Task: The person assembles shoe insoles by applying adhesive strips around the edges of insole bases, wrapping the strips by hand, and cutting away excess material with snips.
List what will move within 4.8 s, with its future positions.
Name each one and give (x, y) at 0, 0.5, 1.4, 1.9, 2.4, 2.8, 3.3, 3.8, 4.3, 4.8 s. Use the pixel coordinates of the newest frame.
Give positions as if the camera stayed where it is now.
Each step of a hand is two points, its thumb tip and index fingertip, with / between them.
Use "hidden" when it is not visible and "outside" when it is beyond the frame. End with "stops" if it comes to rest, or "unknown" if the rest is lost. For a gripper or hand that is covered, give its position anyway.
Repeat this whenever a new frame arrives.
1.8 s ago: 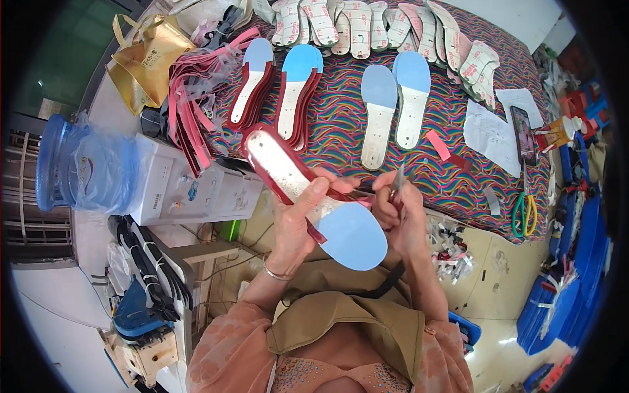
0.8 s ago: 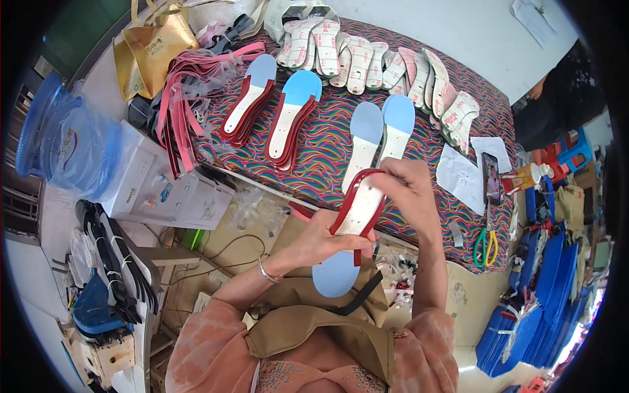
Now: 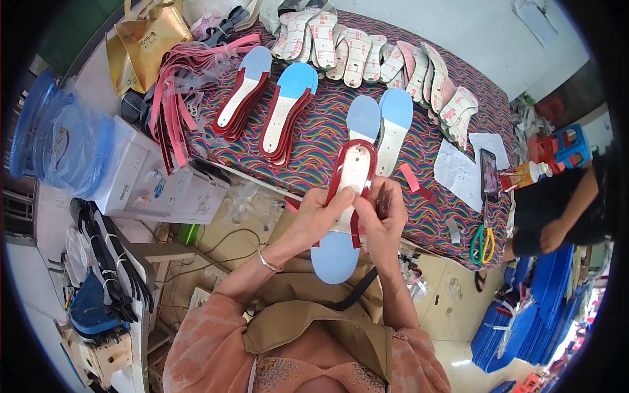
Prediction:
blue-toed white insole with red edging: (345, 208) (349, 235) (340, 220) (297, 206) (243, 81) (248, 80) stops
long pink and dark red adhesive strip: (292, 204) (292, 204) (292, 204) (312, 212) (324, 217) (313, 213) (383, 240) (427, 286) (474, 272) (395, 259)
small metal thread snips: (382, 200) (385, 192) (391, 176) hidden hidden hidden hidden (545, 333) (563, 337) (421, 252)
left hand: (351, 193)/(353, 213) (340, 194)/(369, 232) (353, 188)/(368, 215) (309, 170)/(314, 147) (244, 85)/(235, 77) (283, 183)/(285, 175) (307, 233)/(315, 228) (238, 238)/(242, 234) (352, 261)/(364, 248) (406, 235)/(414, 235)
right hand: (359, 196)/(367, 186) (405, 148)/(375, 156) (367, 173)/(368, 181) (366, 173)/(355, 186) (358, 214)/(357, 217) (338, 228)/(339, 222) (468, 246)/(467, 247) (550, 317)/(549, 317) (566, 317)/(563, 313) (412, 252)/(398, 248)

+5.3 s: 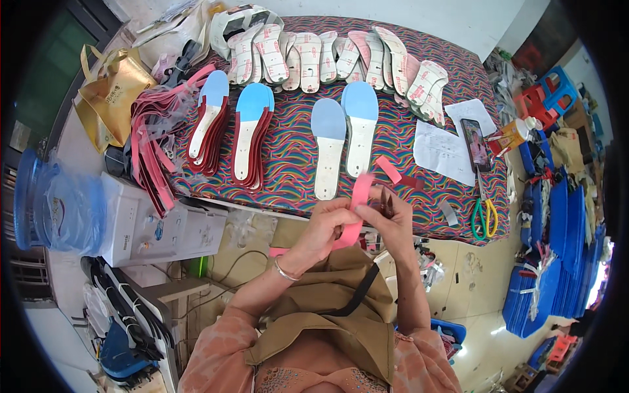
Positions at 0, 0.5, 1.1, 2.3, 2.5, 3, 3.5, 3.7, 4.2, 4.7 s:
blue-toed white insole: (328, 147) (330, 148) (326, 200) (336, 194) (335, 193) (353, 172) (344, 166) (361, 189) (366, 196) (322, 91)
long pink and dark red adhesive strip: (354, 218) (347, 227) (365, 214) (366, 211) (367, 211) (382, 193) (371, 185) (388, 194) (390, 206) (385, 204)
small metal thread snips: (386, 203) (392, 204) (398, 204) hidden hidden hidden hidden (415, 196) (407, 208) hidden
left hand: (355, 212)/(360, 211) (337, 156)/(312, 127) (330, 187)/(337, 184) (347, 187)/(354, 176) (348, 182)/(357, 170) (362, 186)/(374, 181) (362, 182)/(375, 188) (388, 223)/(388, 223) (389, 229)/(390, 223) (377, 103)/(378, 103)
right hand: (363, 205)/(360, 196) (363, 150)/(364, 159) (370, 199)/(369, 186) (375, 220)/(373, 194) (365, 231)/(357, 221) (374, 219)/(372, 210) (386, 227)/(386, 215) (385, 205)/(390, 206) (386, 205)/(389, 195) (376, 225)/(384, 202)

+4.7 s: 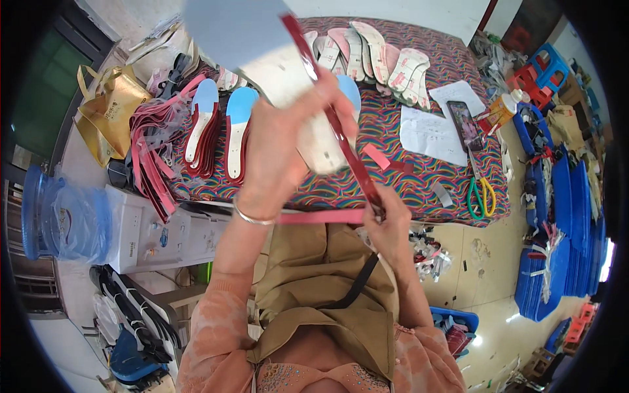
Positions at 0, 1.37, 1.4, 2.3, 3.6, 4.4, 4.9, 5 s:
blue-toed white insole: (280, 79) outside outside (266, 133) (325, 218) (327, 224) (327, 220) (331, 220)
long pink and dark red adhesive strip: (364, 182) (349, 182) (355, 181) (351, 221) (353, 216) (350, 226) stops
small metal thread snips: hidden hidden hidden hidden (394, 216) (387, 227) (384, 233) (378, 236)
left hand: (332, 82)/(335, 83) outside outside (293, 129)/(306, 122) (329, 236)/(332, 211) (340, 199)/(351, 179) (322, 166)/(341, 167) (322, 166)/(343, 166)
right hand: (366, 209)/(371, 185) (401, 270)/(401, 266) (401, 269)/(402, 263) (344, 237)/(343, 216) (374, 222)/(370, 210) (353, 238)/(355, 228) (353, 232)/(353, 225) (354, 229)/(357, 228)

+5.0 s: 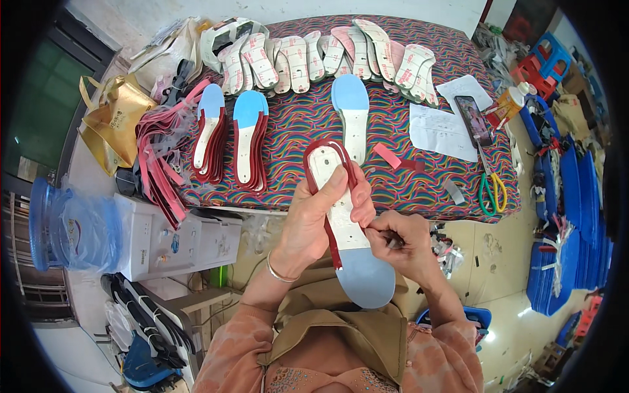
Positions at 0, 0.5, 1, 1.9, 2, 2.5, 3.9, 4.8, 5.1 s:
blue-toed white insole: (347, 225) (319, 194) (280, 187) (284, 224) (283, 222) (282, 215) (308, 206) (347, 223) (343, 228)
long pink and dark red adhesive strip: (367, 229) (339, 197) (339, 217) (321, 205) (319, 198) (321, 227) (339, 223) (308, 215) (308, 215)
small metal thread snips: (393, 239) (384, 214) hidden hidden hidden hidden (366, 236) (388, 172) hidden
left hand: (337, 171)/(357, 170) (345, 201)/(356, 188) (300, 184)/(309, 181) (273, 200)/(283, 204) (276, 200)/(285, 203) (306, 213)/(313, 205) (334, 213)/(335, 191) (360, 236)/(365, 225) (347, 225)/(368, 239)
right hand: (369, 233)/(372, 231) (358, 211)/(356, 204) (358, 231)/(350, 214) (331, 222)/(326, 225) (336, 217)/(332, 220) (333, 225)/(346, 237) (348, 233)/(353, 234) (356, 175)/(358, 185) (378, 142)/(352, 163)

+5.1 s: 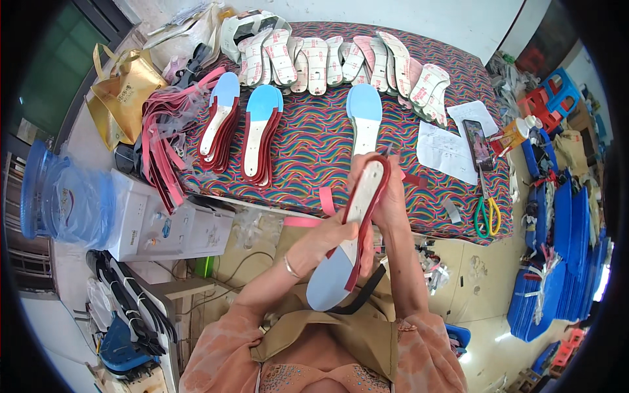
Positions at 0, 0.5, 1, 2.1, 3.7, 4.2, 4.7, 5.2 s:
blue-toed white insole: (352, 232) (335, 228) (307, 232) (219, 112) stops
long pink and dark red adhesive strip: (316, 216) (316, 216) hidden (333, 221) (485, 304) (493, 294) (503, 279) (477, 276)
left hand: (356, 230)/(371, 246) (337, 200)/(376, 222) (325, 220)/(337, 191) (248, 141)/(244, 129) (293, 269)/(308, 266) (430, 263)/(442, 251) (459, 289)/(473, 279) (430, 266)/(441, 270)
right hand: (393, 155)/(365, 171) (373, 167)/(368, 179) (366, 171)/(361, 184) (341, 198)/(347, 194) unknown

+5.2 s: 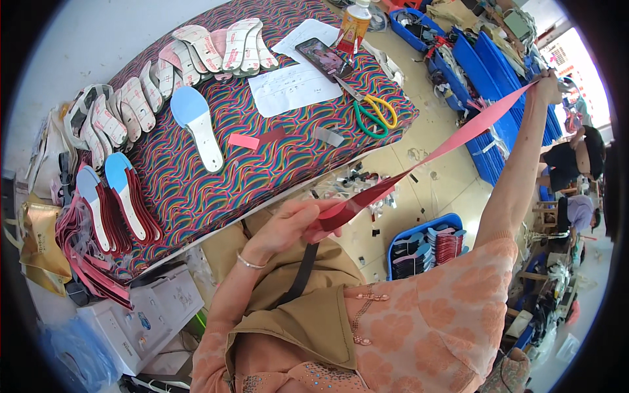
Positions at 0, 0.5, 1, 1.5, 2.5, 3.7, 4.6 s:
long pink and dark red adhesive strip: (395, 181) (357, 189) (336, 203) (334, 206) (317, 202) (349, 205) (316, 193)
small metal thread snips: (538, 68) (467, 127) (380, 188) (380, 188) hidden hidden (411, 197)
left hand: (323, 212)/(345, 204) (318, 211)/(320, 189) (301, 193)/(306, 181) (314, 206)/(326, 190) (288, 171)/(292, 173) (323, 216)/(332, 206) (256, 146)/(275, 149)
right hand: (548, 69)/(549, 74) (447, 127)/(446, 117) (357, 208)/(345, 199) (347, 201)/(344, 194) (347, 215)/(343, 213) (415, 174)/(409, 181) (387, 208)/(393, 219)

